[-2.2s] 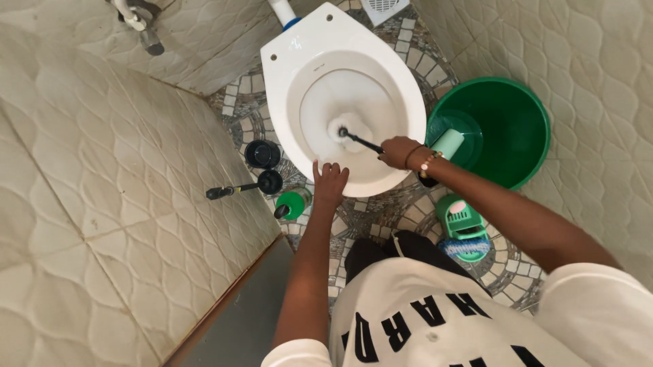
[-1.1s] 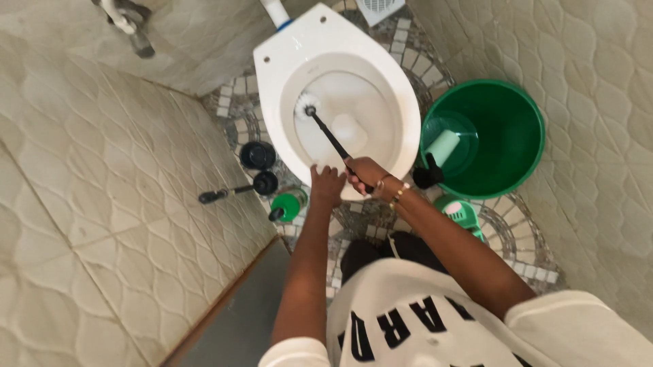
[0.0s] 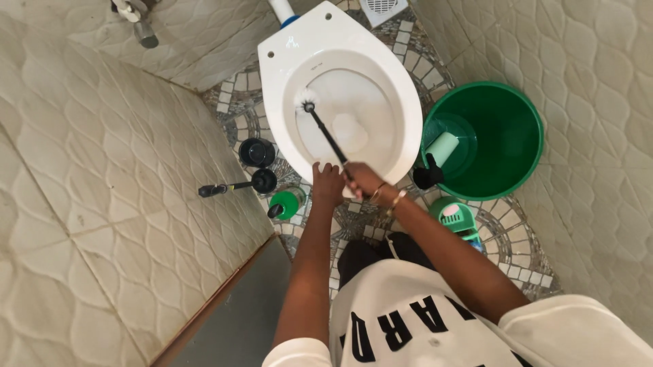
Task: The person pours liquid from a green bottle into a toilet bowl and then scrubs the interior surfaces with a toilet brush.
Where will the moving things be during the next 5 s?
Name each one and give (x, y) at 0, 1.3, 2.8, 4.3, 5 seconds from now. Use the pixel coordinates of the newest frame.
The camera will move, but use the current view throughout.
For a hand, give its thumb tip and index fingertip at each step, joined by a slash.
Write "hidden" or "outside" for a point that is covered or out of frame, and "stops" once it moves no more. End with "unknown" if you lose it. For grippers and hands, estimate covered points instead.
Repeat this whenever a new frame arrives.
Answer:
toilet brush with black handle and white bristles: (332, 143) (341, 119) (384, 150) (376, 157) (385, 141)
left hand: (338, 194)/(339, 181) (361, 203)/(347, 183) (382, 166)/(376, 142) (376, 165)/(366, 152) (347, 167)/(345, 172)
right hand: (345, 160)/(344, 175) (346, 118)/(351, 120) (382, 166)/(373, 174) (400, 124)/(391, 146) (426, 99)/(418, 120)

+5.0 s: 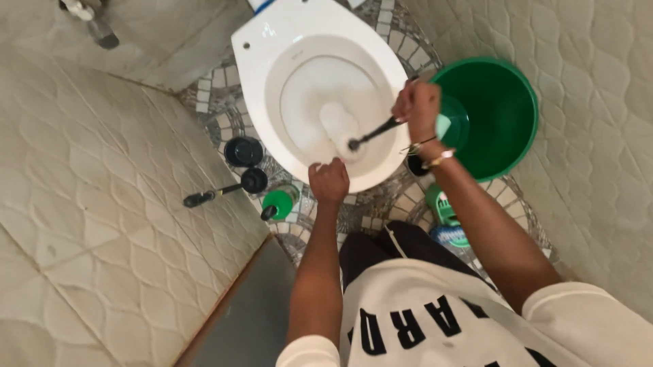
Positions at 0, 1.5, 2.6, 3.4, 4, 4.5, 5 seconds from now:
toilet brush with black handle and white bristles: (379, 131) (344, 114) (365, 130) (377, 163) (324, 165) (359, 178) (360, 179)
left hand: (341, 160)/(340, 166) (341, 156)/(339, 168) (340, 157)/(336, 167) (370, 169)/(357, 152) (322, 167)/(325, 159) (318, 169)/(294, 151) (314, 167)/(288, 147)
right hand: (417, 84)/(411, 107) (345, 102)/(352, 119) (400, 104)/(395, 121) (441, 147)/(441, 166) (339, 182)/(332, 191) (391, 193)/(391, 198) (389, 192)/(395, 202)

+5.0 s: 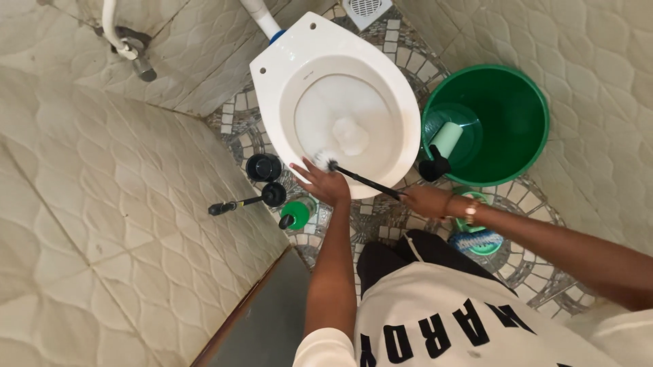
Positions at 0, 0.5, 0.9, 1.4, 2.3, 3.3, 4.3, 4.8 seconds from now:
toilet brush with black handle and white bristles: (370, 183) (352, 156) (346, 166) (362, 172) (340, 144) (338, 171) (348, 141) (343, 145)
left hand: (326, 175)/(302, 158) (322, 176)/(304, 159) (322, 176)/(300, 157) (321, 175)/(295, 159) (324, 176)/(295, 161) (315, 164)/(294, 159) (321, 175)/(298, 163) (318, 175)/(297, 163)
right hand: (398, 195)/(406, 205) (365, 168)/(375, 186) (364, 178)/(374, 195) (386, 181)/(394, 197) (354, 154)/(360, 172) (355, 187)/(364, 205) (358, 159)/(354, 171) (358, 158)/(360, 173)

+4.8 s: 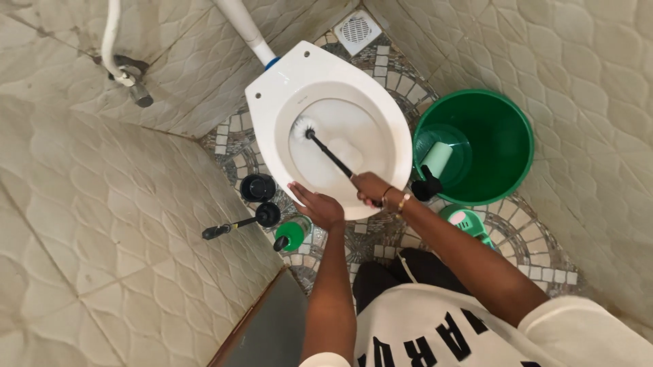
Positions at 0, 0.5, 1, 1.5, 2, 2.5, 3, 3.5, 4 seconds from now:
toilet brush with black handle and white bristles: (340, 164) (369, 161) (336, 194) (362, 201) (347, 189) (379, 205) (370, 196) (366, 201) (363, 221)
left hand: (315, 194)/(293, 183) (315, 194)/(292, 181) (315, 194)/(293, 181) (312, 194)/(291, 183) (320, 193)/(294, 185) (389, 209)/(384, 204) (371, 184)/(365, 193) (379, 206)/(369, 192) (352, 214)/(347, 199)
right hand: (355, 176)/(358, 191) (379, 178)/(378, 188) (353, 208)/(361, 225) (387, 209)/(398, 223) (368, 205)/(381, 215) (405, 216)/(425, 223) (396, 207)/(392, 198) (353, 233)/(360, 235) (348, 263)/(346, 260)

